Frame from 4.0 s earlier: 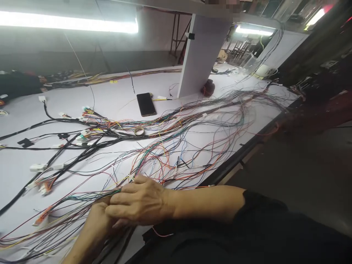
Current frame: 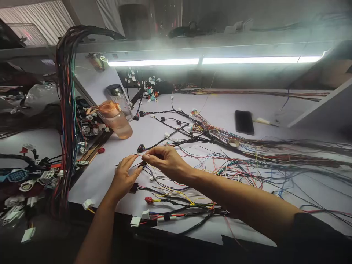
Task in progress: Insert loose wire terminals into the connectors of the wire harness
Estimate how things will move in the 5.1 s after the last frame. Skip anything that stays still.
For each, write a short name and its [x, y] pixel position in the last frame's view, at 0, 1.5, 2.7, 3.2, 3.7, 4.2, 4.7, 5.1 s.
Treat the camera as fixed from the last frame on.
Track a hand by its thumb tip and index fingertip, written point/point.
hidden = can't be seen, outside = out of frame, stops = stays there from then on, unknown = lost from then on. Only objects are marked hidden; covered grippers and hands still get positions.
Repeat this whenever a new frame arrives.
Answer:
black multi-pin connector: [141, 166] [131, 169] [142, 163] [142, 166] [144, 166] stops
thin yellow wire with terminal: [149, 154] [143, 173] [150, 167] stops
left hand: [141, 167]/[139, 157] [122, 178]/[130, 162] [139, 174]/[139, 158] [142, 173]/[140, 161] [145, 174]/[142, 162] [143, 175]/[141, 162] [146, 174]/[143, 162] [148, 174]/[145, 163]
right hand: [141, 158]/[144, 162] [141, 177]/[146, 186] [147, 170]/[151, 179] [146, 170]/[148, 173] [149, 169]/[149, 173] [149, 172]/[147, 172] [149, 171]/[148, 172] [151, 172]/[150, 175]

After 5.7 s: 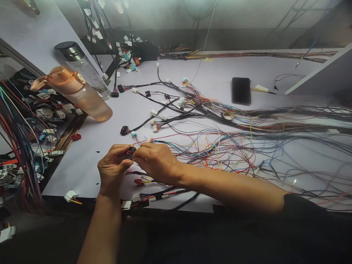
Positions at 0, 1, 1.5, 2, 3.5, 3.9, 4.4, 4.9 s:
black multi-pin connector: [130, 153] [132, 154] [134, 154] [134, 154] [106, 147] [107, 148] [109, 146] [113, 145]
thin yellow wire with terminal: [136, 155] [138, 156] [139, 156] [139, 156] [140, 157] [128, 156] [138, 151] [143, 153]
left hand: [132, 162]/[127, 148] [135, 163]/[130, 150] [136, 164]/[131, 149] [134, 162]/[131, 149] [90, 149]/[99, 141] [91, 150]/[101, 141] [91, 140]/[105, 140] [93, 142]/[104, 140]
right hand: [136, 157]/[137, 161] [138, 159]/[139, 163] [139, 159]/[140, 161] [137, 160]/[139, 162] [162, 168]/[161, 164] [131, 167]/[136, 158] [165, 163]/[164, 160] [205, 143]/[197, 147]

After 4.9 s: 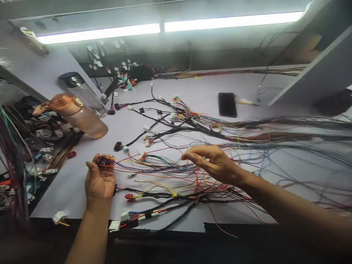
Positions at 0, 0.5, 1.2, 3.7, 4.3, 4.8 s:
multicolored wire harness: [203, 172] [189, 159] [188, 159] [219, 171] [214, 168] [210, 171]
black multi-pin connector: [106, 162] [106, 161] [104, 159] hidden hidden [101, 180]
thin yellow wire with terminal: [135, 169] [132, 164] [130, 161] hidden hidden [131, 173]
right hand: [187, 159]/[181, 162] [129, 146]/[129, 145] [127, 144]/[128, 146] [235, 201]/[227, 188] [240, 189]/[230, 179] [199, 183]/[190, 176]

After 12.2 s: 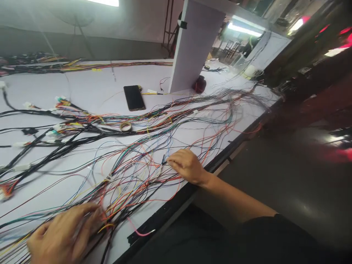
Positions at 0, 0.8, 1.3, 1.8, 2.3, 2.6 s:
multicolored wire harness: [124, 180] [120, 181] [121, 183] [116, 184] [110, 201] [97, 208]
thin pale wire with terminal: [165, 163] [111, 204] [111, 206] [61, 239] outside outside
left hand: [92, 213]/[94, 207] [101, 214]/[108, 208] [104, 211]/[105, 215] [31, 263]/[33, 260] outside outside
right hand: [169, 164]/[168, 164] [121, 192]/[126, 194] [116, 197]/[124, 197] [114, 204]/[119, 200] outside outside

